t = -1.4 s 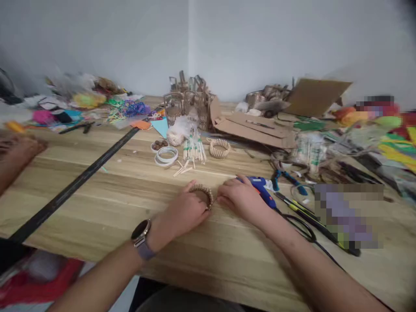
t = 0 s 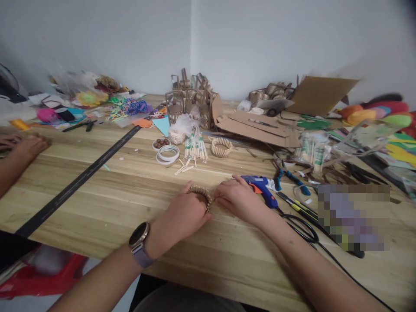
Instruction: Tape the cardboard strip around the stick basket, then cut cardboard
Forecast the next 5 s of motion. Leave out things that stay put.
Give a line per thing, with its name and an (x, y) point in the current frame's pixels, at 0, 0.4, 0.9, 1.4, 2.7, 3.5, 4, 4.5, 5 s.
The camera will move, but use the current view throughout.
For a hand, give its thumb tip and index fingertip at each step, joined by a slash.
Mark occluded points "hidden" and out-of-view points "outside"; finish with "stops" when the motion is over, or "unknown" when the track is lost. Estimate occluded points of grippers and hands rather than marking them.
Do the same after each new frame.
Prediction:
round stick basket: (201, 198) (200, 200) (205, 210) (201, 205) (204, 201) (203, 197) (202, 199) (197, 196) (198, 195)
thin brown twine: hidden hidden (218, 220) (221, 221) hidden (219, 207) (220, 209) (215, 209) hidden
left hand: (210, 213)/(205, 212) (208, 211)/(206, 209) (207, 231)/(202, 225) (197, 223)/(191, 221) (213, 216)/(206, 215) (211, 212)/(204, 216) (209, 216)/(200, 216) (206, 214)/(199, 210) (209, 209)/(204, 209)
right hand: (219, 198)/(218, 201) (219, 201)/(216, 202) (223, 225)/(223, 218) (243, 226)/(244, 227) (221, 185)/(217, 189) (227, 208)/(223, 205) (230, 212)/(221, 195) (228, 206)/(226, 210) (224, 192)/(219, 195)

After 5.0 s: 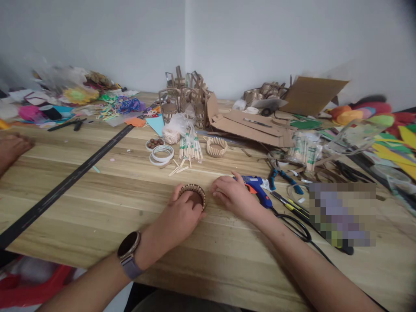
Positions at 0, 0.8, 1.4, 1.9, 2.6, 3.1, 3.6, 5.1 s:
round stick basket: (193, 197) (194, 197) (204, 203) (203, 200) (202, 198) (204, 199) (201, 202) (218, 184)
left hand: (204, 211)/(198, 211) (198, 211)/(201, 211) (195, 214)/(193, 214) (203, 211)/(198, 211) (199, 211)/(197, 210) (204, 213)/(199, 214) (200, 218)/(197, 220) (195, 209)/(205, 197)
right hand: (219, 193)/(214, 196) (208, 189)/(205, 194) (217, 193)/(208, 185) (209, 212)/(208, 212) (212, 218)/(203, 201) (213, 211)/(209, 206) (212, 222)/(206, 199) (225, 197)/(222, 198)

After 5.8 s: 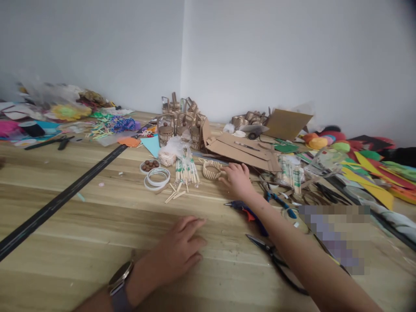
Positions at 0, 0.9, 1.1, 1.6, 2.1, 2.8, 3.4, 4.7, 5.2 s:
round stick basket: (224, 177) (239, 180) stops
round stick basket: (211, 169) (212, 226) (213, 225) (213, 226) (211, 227) (203, 213) stops
brown cardboard strip: hidden hidden hidden hidden (316, 193) (238, 224) (216, 239) (233, 271) (245, 263)
left hand: (196, 252)/(201, 248) (195, 242)/(207, 233) (194, 242)/(207, 234) (197, 244)/(208, 236) (196, 241)/(207, 237) (202, 238)/(209, 215) (175, 235)/(174, 240) (172, 284)/(186, 271) (183, 270)/(188, 275)
right hand: (222, 176)/(220, 172) (221, 242)/(217, 230) (256, 211)/(252, 211) unknown

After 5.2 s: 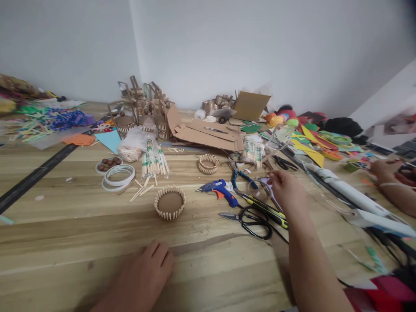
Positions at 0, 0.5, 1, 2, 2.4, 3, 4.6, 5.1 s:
brown cardboard strip: (218, 237) (221, 235) (220, 235) (177, 263) (177, 263) (217, 236) hidden hidden
thin double-sided tape roll: (258, 190) (266, 196) (247, 187) (180, 208) (205, 198) (199, 216) (210, 274) (199, 273)
left hand: (157, 262)/(165, 265) (168, 249)/(169, 259) (169, 248)/(169, 260) (155, 244)/(160, 247) (158, 256)/(165, 244) (170, 258)/(173, 261) unknown
right hand: (271, 177)/(267, 178) (269, 201)/(265, 202) (259, 187)/(262, 193) (186, 229)/(176, 226) (209, 210)/(200, 209) (208, 202)/(211, 205) (197, 269)/(201, 269) (177, 261)/(190, 259)

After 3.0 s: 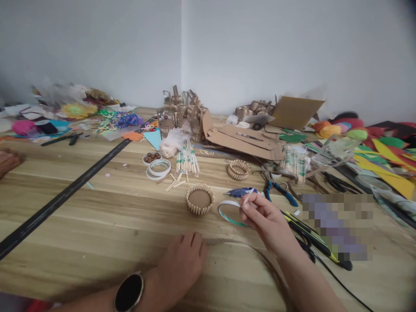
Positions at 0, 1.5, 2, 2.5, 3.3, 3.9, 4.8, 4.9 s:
brown cardboard strip: (244, 244) hidden hidden hidden (291, 296) (287, 287) stops
thin double-sided tape roll: (233, 213) (237, 275) (225, 271) (217, 274) (211, 272) (216, 273) stops
right hand: (241, 203)/(242, 208) (223, 267)/(226, 268) (203, 253)/(215, 256) (196, 252)/(202, 257) (188, 251)/(203, 254) (196, 249)/(208, 253) stops

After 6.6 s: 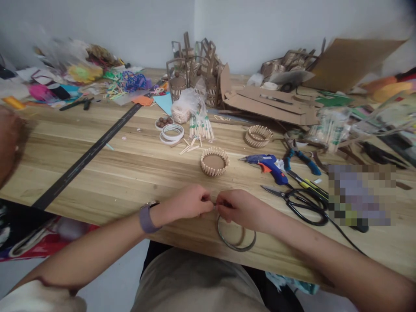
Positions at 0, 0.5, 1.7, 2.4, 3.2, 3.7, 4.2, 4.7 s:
brown cardboard strip: (276, 215) (253, 189) (247, 194) (254, 201) (280, 242) (282, 237) stops
thin double-sided tape roll: (236, 231) (227, 262) (234, 230) (244, 245) (253, 241) (242, 237) stops
left hand: (208, 206)/(204, 214) (198, 191)/(196, 197) (208, 213)/(203, 222) (210, 219)/(206, 227) (198, 215)/(207, 218) (194, 218)/(203, 221) (198, 216)/(204, 221) (197, 220)/(205, 220)
right hand: (220, 209)/(220, 217) (215, 227)/(221, 238) (221, 207)/(216, 220) (224, 224)/(233, 237) (224, 214)/(235, 219) (220, 220)/(229, 225) stops

